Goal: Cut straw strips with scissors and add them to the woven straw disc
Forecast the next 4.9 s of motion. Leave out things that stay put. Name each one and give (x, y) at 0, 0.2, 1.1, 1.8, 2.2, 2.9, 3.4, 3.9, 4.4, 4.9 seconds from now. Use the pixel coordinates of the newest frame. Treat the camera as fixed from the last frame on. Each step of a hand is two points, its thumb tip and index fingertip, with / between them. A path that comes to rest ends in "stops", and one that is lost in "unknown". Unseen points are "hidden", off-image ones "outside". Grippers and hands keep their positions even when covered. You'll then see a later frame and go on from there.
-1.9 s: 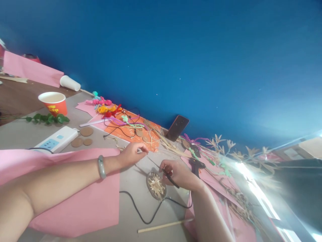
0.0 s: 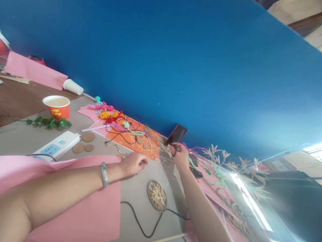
black-handled scissors: (171, 149) (174, 151) (165, 156) (167, 159) (174, 158) (172, 160) (165, 178) (173, 169) (165, 165) (170, 157)
wide straw strip: hidden (168, 151) (153, 163) (155, 170) (161, 166) (157, 167) (155, 171) (160, 166) (158, 167) hidden
left hand: (142, 163)/(147, 165) (142, 163)/(147, 165) (154, 168)/(151, 169) (155, 170)/(155, 176) (152, 185)/(159, 184) (150, 180)/(159, 171) (147, 178)/(153, 175) (147, 176)/(155, 175) (146, 177)/(152, 178) (145, 175)/(148, 178)
right hand: (169, 145)/(172, 144) (171, 149)/(174, 147) (155, 160)/(158, 156) (157, 165)/(159, 160) (165, 160)/(168, 156) (160, 165)/(164, 159) (162, 186)/(161, 179) (168, 172)/(168, 166) (168, 169)/(163, 162) (169, 159)/(168, 152)

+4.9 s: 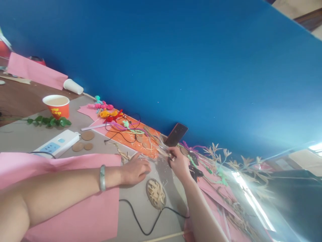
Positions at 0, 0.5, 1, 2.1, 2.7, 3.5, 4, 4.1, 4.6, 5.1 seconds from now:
black-handled scissors: (170, 155) (152, 146) (168, 155) (165, 167) (168, 168) (161, 171) stops
thin straw strip: hidden hidden (158, 159) (155, 168) (155, 161) (153, 156) stops
left hand: (144, 174)/(148, 176) (146, 172)/(144, 177) (145, 173)/(148, 176) (154, 169)/(153, 171) (153, 159)/(151, 161) (152, 155)/(148, 153) (152, 156)/(149, 154) stops
right hand: (169, 157)/(168, 150) (155, 149)/(152, 145) (160, 161)/(164, 154) (155, 171)/(161, 163) (158, 173)/(164, 163) (155, 177)/(159, 169) (153, 176)/(159, 169) (153, 177)/(158, 170) (153, 176)/(159, 171) (154, 175)/(160, 171)

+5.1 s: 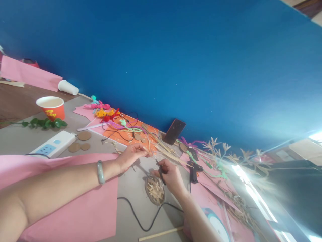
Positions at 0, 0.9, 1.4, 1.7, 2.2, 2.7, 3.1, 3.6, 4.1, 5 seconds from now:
thin straw strip: (149, 153) (149, 154) (148, 155) (149, 155) (151, 156) (150, 159) (150, 159) (151, 160) (152, 162) (153, 164)
left hand: (148, 153)/(146, 153) (148, 154)/(145, 153) (149, 156)/(146, 154) (149, 156)/(147, 154) (149, 155)/(147, 155) (150, 161)/(151, 162) (150, 161)/(151, 163) (151, 161)/(152, 163) (150, 158)/(150, 162) (153, 163)/(154, 164)
right hand: (152, 171)/(158, 168) (153, 173)/(157, 167) (153, 172)/(157, 167) (152, 172)/(157, 167) (153, 172)/(158, 168) (153, 174)/(157, 169) (153, 175)/(157, 169) (153, 174)/(159, 172) (155, 167)/(161, 161) (155, 171)/(156, 164)

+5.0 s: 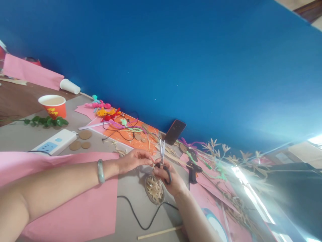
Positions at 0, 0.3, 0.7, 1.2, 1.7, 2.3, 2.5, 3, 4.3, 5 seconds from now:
black-handled scissors: (162, 162) (162, 167) (160, 166) (159, 167) (162, 165) (161, 166) (160, 166) (160, 165) (162, 168) (164, 169)
thin straw strip: (153, 163) (152, 158) (150, 159) (151, 159) (152, 158) (150, 154) (148, 154) (148, 154) (151, 154) (154, 168)
left hand: (153, 163)/(154, 163) (150, 157)/(151, 159) (150, 161)/(151, 161) (151, 161)/(152, 163) (151, 159)/(150, 162) (149, 153)/(145, 152) (148, 152)/(145, 152) (148, 153)/(145, 152) (149, 153)/(146, 153) (153, 169)/(155, 170)
right hand: (155, 170)/(156, 164) (152, 170)/(158, 163) (155, 169)/(159, 164) (155, 170)/(158, 166) (156, 168)/(161, 165) (155, 172)/(160, 164) (156, 170)/(160, 165) (156, 170)/(160, 165) (155, 170)/(161, 168) (155, 172)/(161, 163)

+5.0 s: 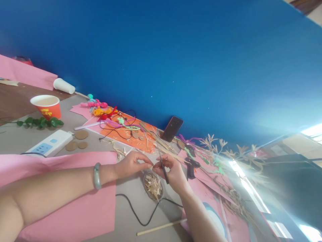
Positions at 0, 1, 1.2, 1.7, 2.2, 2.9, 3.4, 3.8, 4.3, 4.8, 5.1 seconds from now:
black-handled scissors: (163, 166) (165, 163) (165, 163) (162, 160) (169, 155) (168, 157) (165, 158) (168, 157) (165, 158) stops
short straw strip: hidden (141, 158) (143, 159) (150, 165) (152, 159) (152, 160) stops
left hand: (151, 166)/(153, 167) (137, 154)/(136, 156) (139, 155)/(139, 158) (148, 165)/(146, 167) (144, 160)/(148, 158) (146, 157)/(145, 159) (143, 160)/(142, 162) (146, 162)/(145, 162) (148, 160)/(151, 157) (149, 162)/(150, 160) (150, 162)/(151, 161)
right hand: (153, 170)/(159, 161) (161, 166)/(161, 161) (159, 165)/(161, 160) (154, 164)/(159, 158) (161, 160)/(164, 155) (160, 162)/(163, 156) (156, 163)/(161, 156) (159, 160)/(163, 154) (156, 161)/(160, 156) (155, 161)/(158, 157) (154, 161)/(156, 157)

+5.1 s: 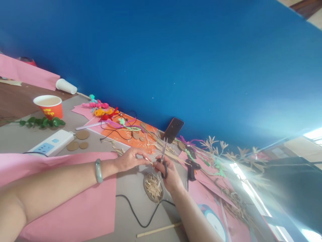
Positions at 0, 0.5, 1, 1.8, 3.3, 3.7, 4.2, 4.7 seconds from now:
black-handled scissors: (163, 159) (162, 162) (156, 165) (155, 166) (155, 165) (155, 164) (162, 161) (164, 174)
short straw strip: (150, 162) (150, 159) (148, 157) (148, 158) (147, 157) (147, 157) (150, 163) (155, 174)
left hand: (150, 163)/(151, 162) (148, 155)/(149, 158) (146, 155)/(149, 159) (147, 157)/(150, 162) (145, 156)/(150, 160) (148, 156)/(149, 161) (149, 157)/(150, 161) (148, 165)/(152, 165)
right hand: (154, 162)/(157, 158) (153, 165)/(159, 158) (152, 169)/(156, 164) (151, 168)/(155, 166) (152, 168)/(156, 163) (151, 167)/(155, 164) (152, 165)/(158, 160) (159, 178)/(160, 173)

